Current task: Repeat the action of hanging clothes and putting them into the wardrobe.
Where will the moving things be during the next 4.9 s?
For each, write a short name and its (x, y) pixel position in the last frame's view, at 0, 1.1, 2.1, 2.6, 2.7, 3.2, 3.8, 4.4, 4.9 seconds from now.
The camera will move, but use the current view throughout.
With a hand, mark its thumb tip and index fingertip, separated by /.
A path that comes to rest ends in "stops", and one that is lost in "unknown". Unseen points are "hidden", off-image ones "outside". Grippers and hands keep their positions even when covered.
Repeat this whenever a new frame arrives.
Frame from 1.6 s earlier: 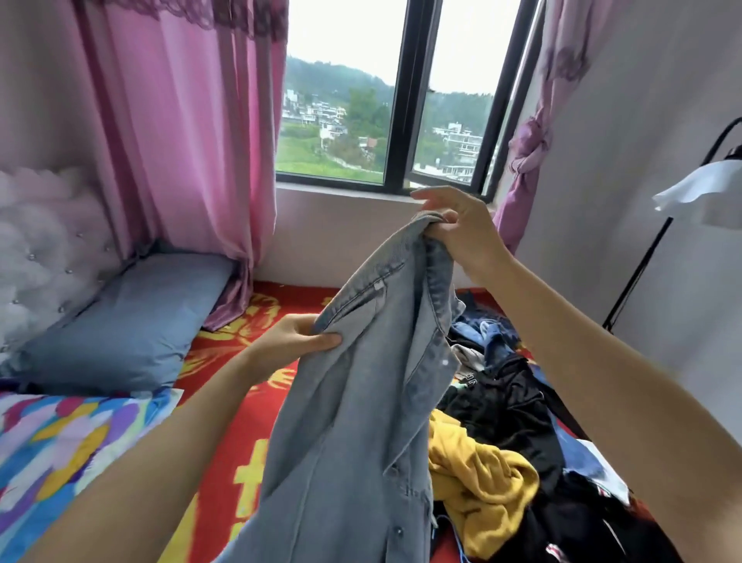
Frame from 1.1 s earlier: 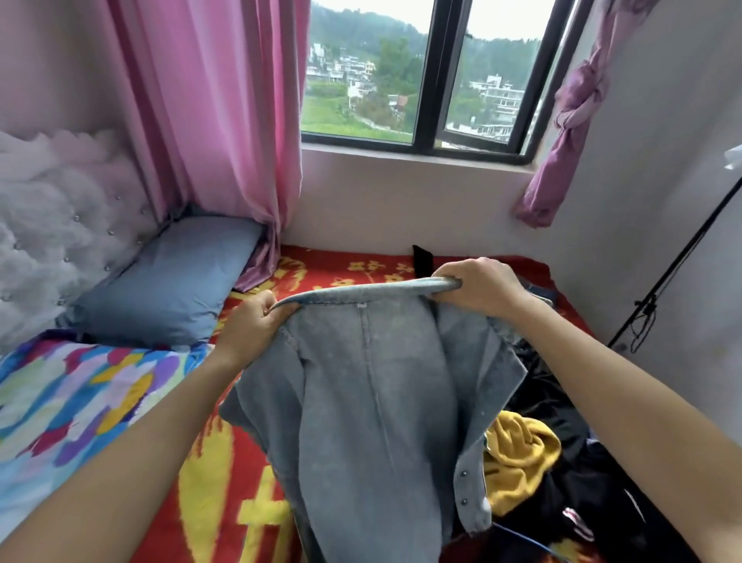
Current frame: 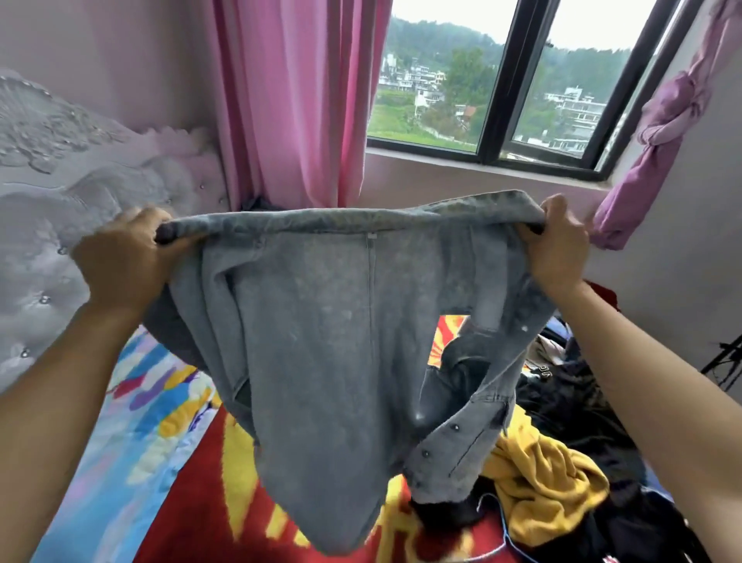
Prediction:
light blue denim vest: (342, 348) (353, 448) (345, 474) (346, 445) (343, 441) (253, 420) (208, 371) (218, 389) (171, 426)
blue hanger: (506, 539) (494, 537) outside (408, 425) (386, 391) (280, 327) (218, 297) (239, 298) (223, 312)
left hand: (201, 225)/(165, 229) (325, 482)/(332, 471) (315, 528)/(292, 532) (300, 414)/(297, 407) (304, 384)/(299, 378) (298, 346)/(278, 323) (179, 243)/(180, 226) (179, 252)/(193, 245) (208, 310)/(220, 301)
right hand: (519, 211)/(541, 215) (506, 519)/(499, 528) outside (392, 416)/(407, 427) (374, 384)/(383, 398) (334, 304)/(341, 323) (356, 268)/(363, 283) (319, 273)/(322, 292) (281, 261)/(263, 298)

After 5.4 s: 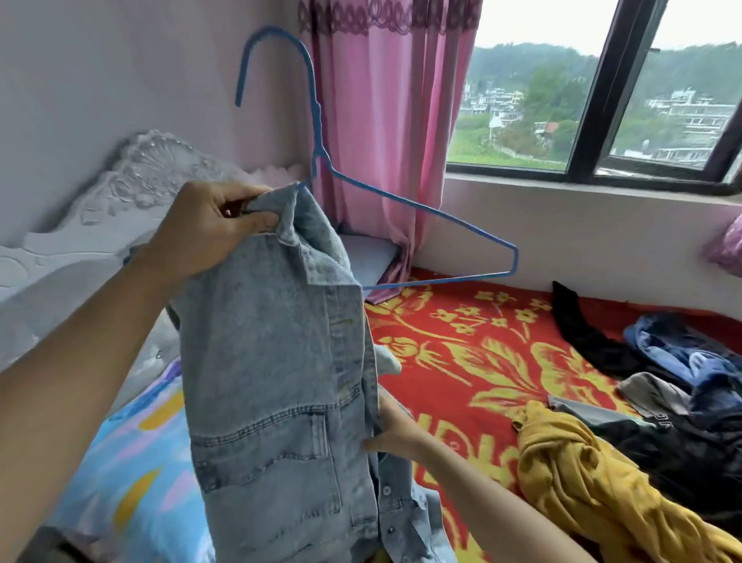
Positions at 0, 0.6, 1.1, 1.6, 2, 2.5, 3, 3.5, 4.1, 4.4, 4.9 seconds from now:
light blue denim vest: (284, 389) (289, 393) (296, 372) (276, 383) (315, 380) (381, 379) (304, 304) (293, 310) (337, 322) (355, 306) (352, 300)
blue hanger: (336, 203) (258, 182) (240, 157) (230, 154) (229, 200) (316, 255) (244, 150) (260, 143) (311, 146) (361, 139) (362, 107)
left hand: (283, 218)/(294, 192) (204, 207)/(208, 178) (181, 195)/(184, 180) (172, 188)/(176, 167) (182, 233)/(169, 201) (282, 279)/(284, 256) (223, 201)/(213, 173) (192, 183)/(176, 157) (186, 249)/(210, 211) (223, 197)/(234, 185) (211, 166)/(204, 148)
right hand: (361, 442)/(349, 394) (441, 357)/(442, 363) (455, 344)/(463, 332) (443, 392)/(455, 391) (475, 211)/(499, 227) (445, 173)/(450, 179) (418, 206)/(432, 197) (411, 186)/(442, 195) (457, 195)/(486, 200) (491, 199)/(517, 205) (492, 114)/(474, 142)

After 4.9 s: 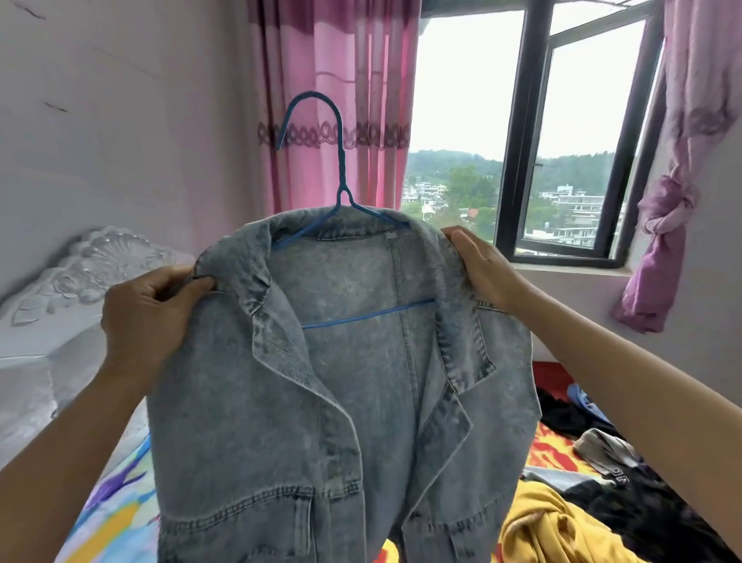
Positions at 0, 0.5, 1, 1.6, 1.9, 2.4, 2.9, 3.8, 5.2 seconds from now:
light blue denim vest: (342, 389) (331, 403) (310, 432) (289, 458) (308, 482) outside hidden hidden hidden
blue hanger: (344, 226) (347, 245) (341, 271) (328, 306) (298, 296) (53, 495) hidden hidden hidden
left hand: (210, 275)/(203, 260) (209, 295)/(202, 278) (217, 317)/(209, 303) (152, 357)/(169, 358) (63, 381)/(104, 339) outside unknown
right hand: (444, 231)/(432, 248) (417, 250)/(421, 280) (353, 258)/(359, 284) (325, 309)/(366, 316) (296, 287)/(343, 295) (57, 460)/(161, 430) unknown

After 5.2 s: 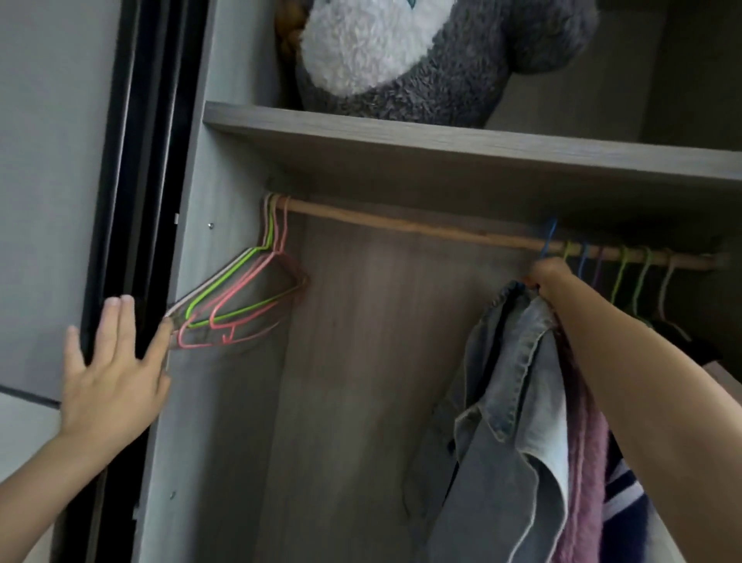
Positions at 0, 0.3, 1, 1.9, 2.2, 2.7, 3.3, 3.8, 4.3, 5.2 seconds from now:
blue hanger: (547, 246) (529, 264) (505, 281) (505, 281) (505, 281) hidden hidden hidden hidden hidden
pink hanger: (261, 282) (261, 282) (256, 281) (293, 243) (328, 281) outside hidden hidden hidden hidden
left hand: (163, 368)/(157, 319) (155, 361)/(158, 310) (151, 358)/(156, 316) (149, 360)/(161, 320) (204, 431)/(190, 374) outside unknown
right hand: (531, 266)/(530, 264) (518, 290)/(519, 292) (254, 300)/(260, 328) (308, 286)/(301, 294) (392, 344)/(374, 363) unknown

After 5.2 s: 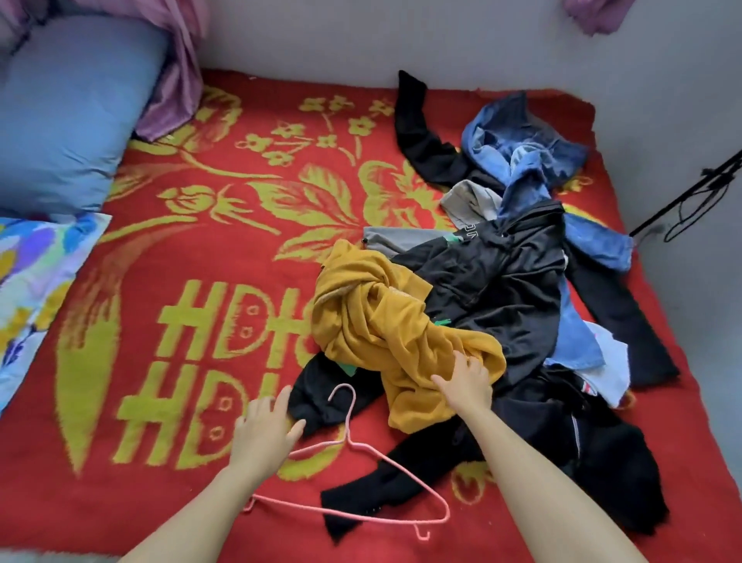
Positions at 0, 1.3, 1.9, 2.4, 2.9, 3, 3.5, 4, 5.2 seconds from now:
yellow hoodie: (394, 334) (118, 215) outside (139, 367) (194, 373) (204, 371) (226, 376) (188, 349) (189, 349)
left hand: (305, 408)/(286, 371) outside/(40, 137) outside (31, 396)/(57, 384) (84, 407)/(76, 389) (91, 403)/(77, 383) (117, 360)/(72, 383) (85, 270)/(91, 277) (121, 474)/(90, 483)
right hand: (433, 370)/(458, 348) outside (36, 248)/(22, 266) (242, 282)/(250, 277) (243, 373)/(249, 374) (243, 377)/(257, 367) (283, 370)/(320, 341) (282, 261)/(289, 262) (193, 384)/(224, 395)

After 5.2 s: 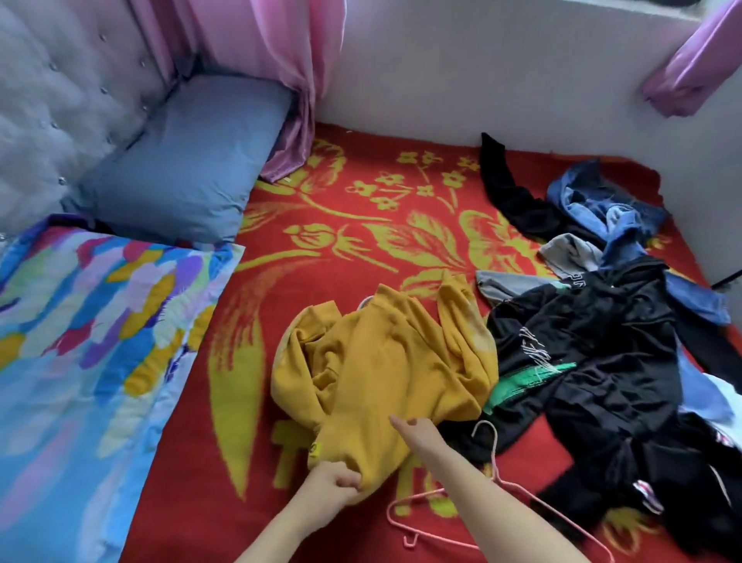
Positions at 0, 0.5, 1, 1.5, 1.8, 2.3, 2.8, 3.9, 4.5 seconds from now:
pink hanger: (501, 505) (501, 505) (497, 515) (497, 532) (506, 504) (526, 410) (494, 417) (498, 441) (488, 463)
yellow hoodie: (383, 377) (379, 406) (386, 396) (389, 389) (386, 384) (384, 380) (391, 370) (381, 402) (375, 398)
left hand: (364, 495)/(351, 502) (320, 545)/(324, 533) (347, 409)/(340, 389) (386, 377)/(357, 346) (389, 356)/(386, 361) (401, 331)/(398, 321) (385, 360)/(386, 366) (345, 431)/(329, 397) (350, 402)/(319, 409)
right hand: (391, 412)/(405, 424) (404, 509)/(402, 512) (489, 453)/(502, 462) (482, 467)/(496, 474) (489, 439)/(496, 444) (493, 344)/(501, 361) (492, 347)/(507, 351) (479, 412)/(489, 407) (473, 412)/(485, 425)

